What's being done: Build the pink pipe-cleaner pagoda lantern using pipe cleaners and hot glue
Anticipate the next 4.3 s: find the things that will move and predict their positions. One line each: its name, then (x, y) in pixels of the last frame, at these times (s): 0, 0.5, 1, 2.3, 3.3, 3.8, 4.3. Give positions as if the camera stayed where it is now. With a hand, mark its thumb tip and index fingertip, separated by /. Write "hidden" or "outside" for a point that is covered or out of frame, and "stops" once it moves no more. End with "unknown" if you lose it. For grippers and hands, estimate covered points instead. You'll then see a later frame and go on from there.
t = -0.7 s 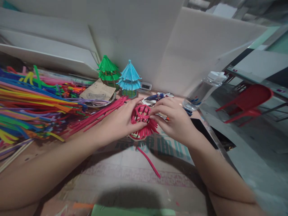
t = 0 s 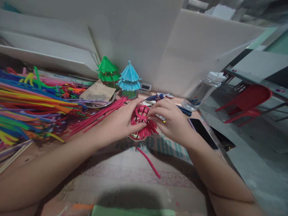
pink pipe-cleaner pagoda lantern: (142, 122) (142, 123) (143, 123) (138, 127) (140, 127) (141, 127) (140, 125)
left hand: (145, 124)/(147, 100) (146, 124)/(147, 100) (145, 123)/(147, 100) (139, 117)/(142, 113) (141, 119)/(139, 118) (141, 120)/(140, 119) (141, 123)/(142, 101)
right hand: (151, 116)/(148, 119) (151, 115)/(147, 118) (158, 118)/(158, 118) (147, 127)/(143, 125) (146, 122)/(144, 121) (146, 122)/(144, 121) (158, 115)/(155, 116)

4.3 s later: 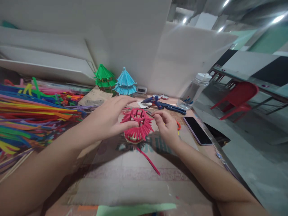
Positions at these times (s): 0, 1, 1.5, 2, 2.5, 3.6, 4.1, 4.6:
left hand: (138, 123)/(137, 103) (139, 142)/(138, 129) unknown
right hand: (153, 115)/(151, 116) (142, 125)/(142, 121) (153, 118)/(151, 117) (155, 111)/(143, 109) (144, 115)/(141, 114) (149, 119)/(139, 118) (148, 117)/(139, 116) (157, 112)/(149, 111)

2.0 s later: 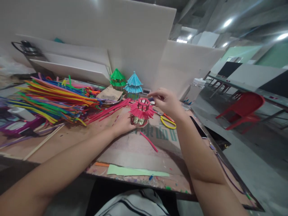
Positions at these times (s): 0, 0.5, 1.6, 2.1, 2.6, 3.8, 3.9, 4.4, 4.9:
right hand: (156, 98)/(147, 97) (148, 102)/(145, 102) (151, 105)/(144, 105) (151, 105)/(144, 104) (157, 101)/(152, 100) (152, 105)/(148, 105) stops

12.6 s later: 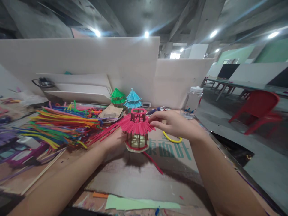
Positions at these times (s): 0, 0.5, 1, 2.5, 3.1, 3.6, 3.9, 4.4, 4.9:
pink pipe-cleaner pagoda lantern: (137, 129) (143, 129) (142, 128) (139, 122) (140, 122) (141, 123) (141, 126) (141, 127) (140, 128)
pink pipe cleaner piece: (153, 162) (153, 162) (153, 162) (141, 107) (143, 110) (144, 107) (150, 110) (150, 109) (147, 117)
left hand: (137, 130)/(142, 127) (138, 139)/(138, 136) (134, 140)/(135, 135) (136, 106)/(135, 108) (140, 112)/(140, 115) (138, 112)/(138, 112) (138, 122)/(141, 108) (139, 111)/(141, 115) (140, 114)/(137, 122)
right hand: (151, 123)/(148, 124) (154, 125)/(145, 117) (153, 149)/(155, 150) (148, 112)/(146, 114) (147, 115)/(145, 116) (151, 111)/(148, 113) (155, 110)/(153, 112) (150, 115)/(151, 114) (149, 121)/(148, 123)

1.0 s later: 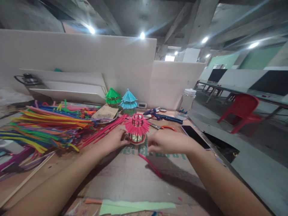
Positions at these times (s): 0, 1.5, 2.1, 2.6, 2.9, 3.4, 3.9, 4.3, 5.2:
pink pipe-cleaner pagoda lantern: (137, 129) (135, 123) (137, 123) (137, 124) (138, 126) stops
pink pipe cleaner piece: (151, 165) (139, 110) (140, 114) (141, 111) (147, 112) (147, 112) (144, 120) (143, 123) (148, 118)
left hand: (130, 141)/(130, 136) (132, 106)/(131, 109) (136, 113)/(136, 115) (134, 113)/(134, 113) (134, 123)/(137, 109) (135, 112)/(137, 116) (136, 115)/(133, 123) (136, 115)/(133, 124) (135, 124)/(140, 112)
right hand: (149, 150)/(151, 151) (145, 113)/(142, 115) (144, 116)/(141, 117) (148, 112)/(145, 114) (151, 111)/(149, 113) (146, 116)/(147, 114) (145, 122)/(144, 124) (142, 125)/(141, 128) (145, 121)/(141, 117)

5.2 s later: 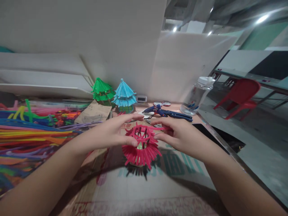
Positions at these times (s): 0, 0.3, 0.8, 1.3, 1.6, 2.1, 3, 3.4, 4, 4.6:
pink pipe cleaner piece: (158, 128) (157, 129) (156, 138) (154, 125) (145, 126) stops
left hand: (140, 142)/(144, 117) (142, 144)/(149, 125) (133, 134)/(137, 136) (134, 131)/(137, 132) (137, 125)/(139, 124) (141, 131)/(142, 131) (133, 123)/(135, 124) (135, 124)/(134, 128) (137, 123)/(135, 130) (141, 126)/(135, 134)
right hand: (154, 135)/(147, 127) (154, 134)/(145, 125) (157, 135)/(145, 138) (156, 127)/(146, 124) (154, 129)/(147, 126) (152, 133)/(144, 131) (155, 131)/(154, 132) (152, 133)/(152, 135) (154, 134)/(151, 134) (156, 139)/(153, 139)

